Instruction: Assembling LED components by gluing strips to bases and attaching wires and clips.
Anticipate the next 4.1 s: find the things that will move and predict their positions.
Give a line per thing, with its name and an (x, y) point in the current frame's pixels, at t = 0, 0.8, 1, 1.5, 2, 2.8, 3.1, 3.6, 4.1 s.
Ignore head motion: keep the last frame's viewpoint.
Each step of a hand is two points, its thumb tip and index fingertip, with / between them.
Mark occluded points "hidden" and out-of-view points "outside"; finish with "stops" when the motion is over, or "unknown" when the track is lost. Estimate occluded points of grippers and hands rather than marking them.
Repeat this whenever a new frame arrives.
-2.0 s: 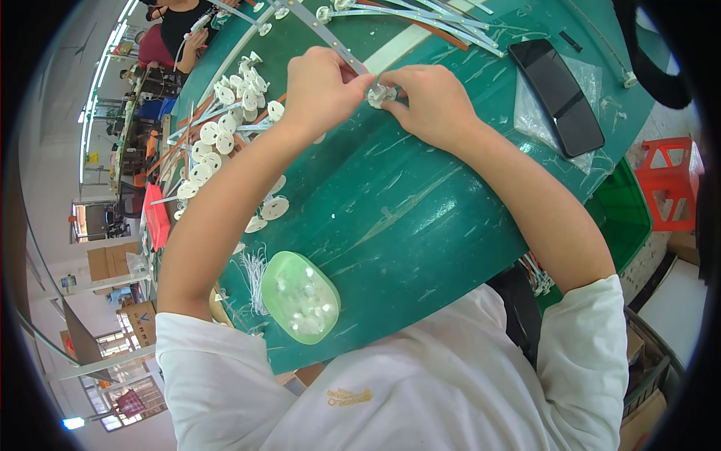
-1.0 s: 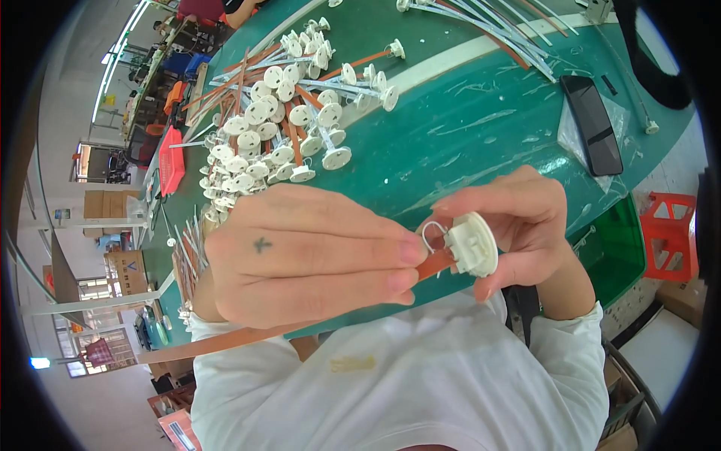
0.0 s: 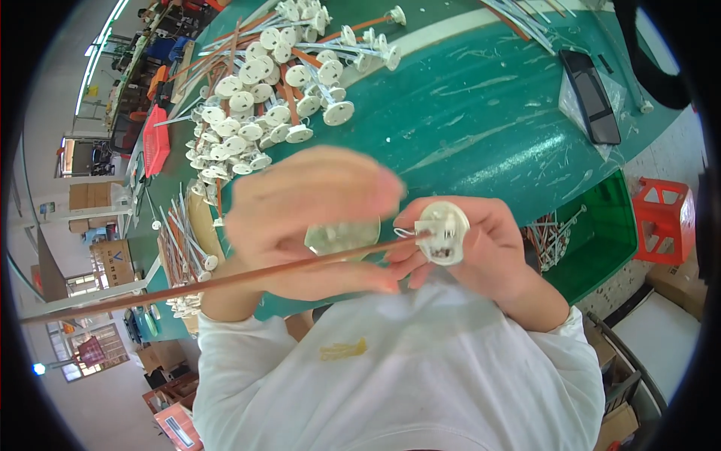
LED strip with round white base: (440, 233) (266, 287) (266, 289) (286, 288) (296, 274) (264, 214) (253, 205) (267, 205) (263, 215)
left hand: (393, 291)/(397, 222) (251, 305)/(273, 259) (259, 304)/(277, 268) (285, 307)/(283, 263) (300, 294)/(290, 242) (254, 235)/(265, 186) (241, 226)/(252, 182) (250, 225)/(257, 177) (233, 240)/(260, 183)
right hand: (458, 243)/(404, 216) (288, 285)/(268, 270) (283, 288)/(256, 279) (303, 281)/(281, 276) (359, 238)/(354, 234) (324, 250)/(320, 242) (327, 239)/(322, 232) (318, 227)/(309, 223) (320, 239)/(308, 235)

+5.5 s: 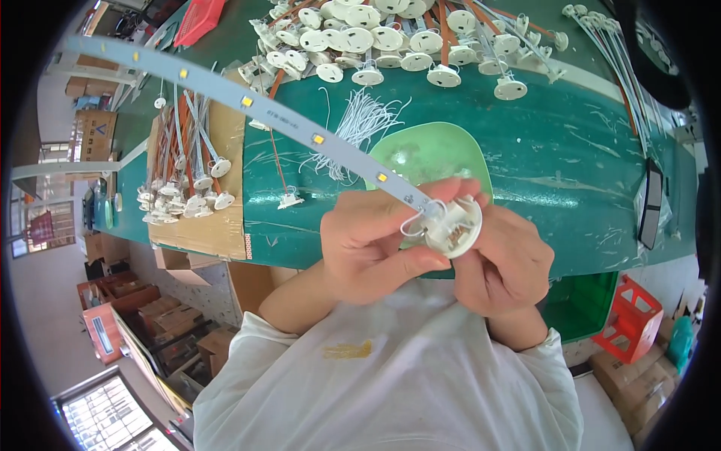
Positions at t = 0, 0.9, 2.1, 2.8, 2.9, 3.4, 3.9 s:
LED strip with round white base: (451, 225) (423, 213) (422, 232) (420, 260) (421, 257) (433, 253) (433, 260)
left hand: (430, 265)/(443, 190) (406, 210)/(437, 192) (410, 226)/(437, 213) (399, 275)/(415, 216) (401, 269)/(423, 215) (409, 256)/(438, 220) (411, 256)/(446, 232)
right hand: (453, 228)/(459, 222) (432, 215)/(431, 206) (434, 229)/(428, 222) (422, 252)/(430, 248) (417, 253)/(431, 246) (423, 250)/(437, 245) (434, 263)/(435, 248)

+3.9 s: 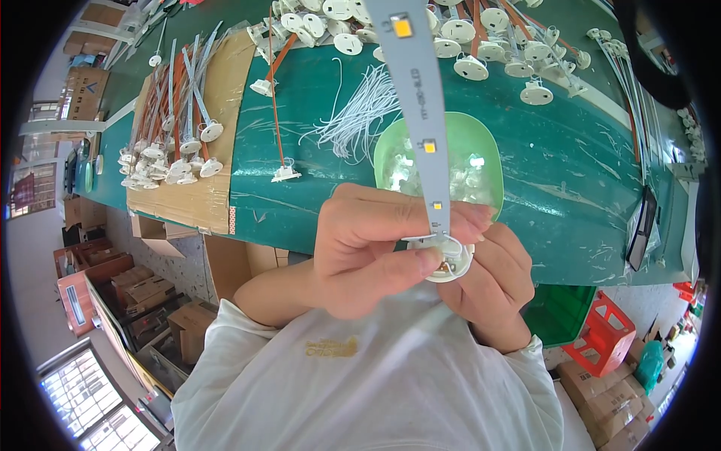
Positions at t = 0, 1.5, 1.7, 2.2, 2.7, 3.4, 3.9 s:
LED strip with round white base: (446, 256) (120, 158) (131, 156) hidden hidden hidden hidden
LED strip with round white base: (285, 174) (285, 174) (285, 174) (285, 174) (313, 186) (359, 222) (402, 189)
left hand: (429, 251)/(471, 228) (134, 149)/(123, 139) (140, 153)/(131, 145) (217, 171)/(208, 164) (325, 196)/(309, 166) (352, 248)/(373, 220) (410, 217)/(410, 157)
right hand: (439, 258)/(447, 243) (531, 177)/(531, 170) (560, 169)/(560, 163) (546, 159)/(548, 149) (475, 215)/(478, 208) (464, 189)/(457, 180) (473, 184)/(470, 167)

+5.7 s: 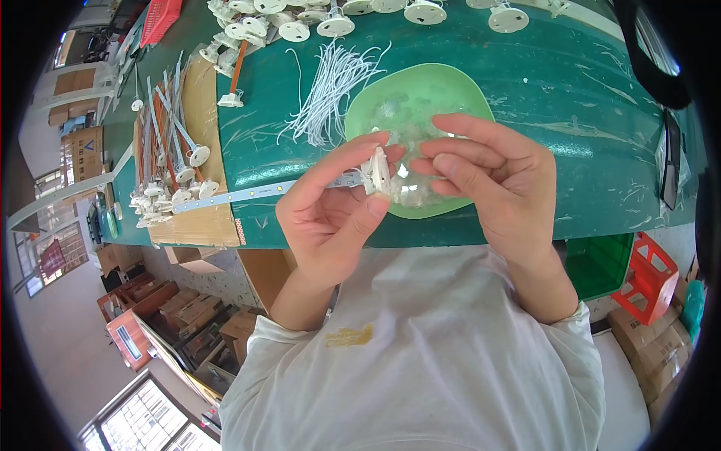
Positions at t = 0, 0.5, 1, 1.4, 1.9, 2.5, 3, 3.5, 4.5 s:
LED strip with round white base: (375, 173) (377, 189) (381, 230) (394, 244) (397, 246) (372, 254) (133, 202) hidden hidden
left hand: (384, 199)/(373, 140) (379, 228)/(370, 150) (381, 271)/(378, 200) (395, 296)/(367, 237) (398, 305)/(372, 241) (347, 265)/(348, 226) (137, 199)/(132, 174) (149, 194)/(137, 182) (327, 203)/(302, 184)
right hand: (449, 158)/(436, 123) (417, 210)/(410, 197) (415, 239)/(412, 228) (421, 240)/(425, 240) (422, 245)/(418, 246) (410, 249)/(408, 250) (549, 148)/(550, 144) (572, 175)/(573, 174) outside

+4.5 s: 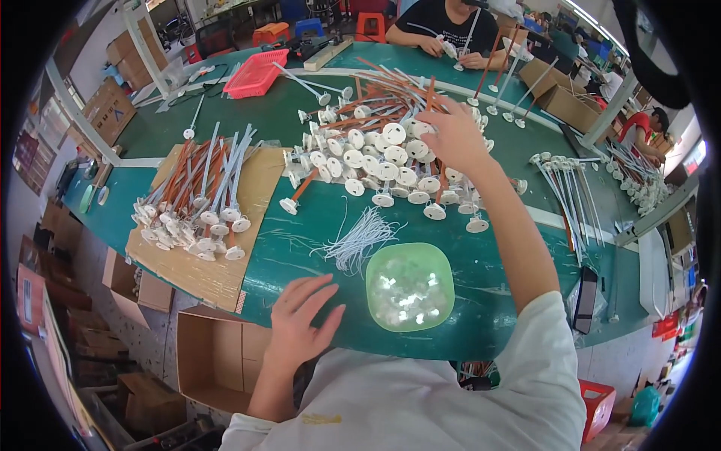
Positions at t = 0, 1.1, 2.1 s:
LED strip with round white base: (424, 130) (439, 256) (434, 258)
left hand: (340, 306)/(335, 287) (431, 273)/(442, 235) (422, 264)/(420, 261)
right hand: (433, 134)/(433, 117) (442, 269)/(451, 255) (447, 268)/(451, 258)

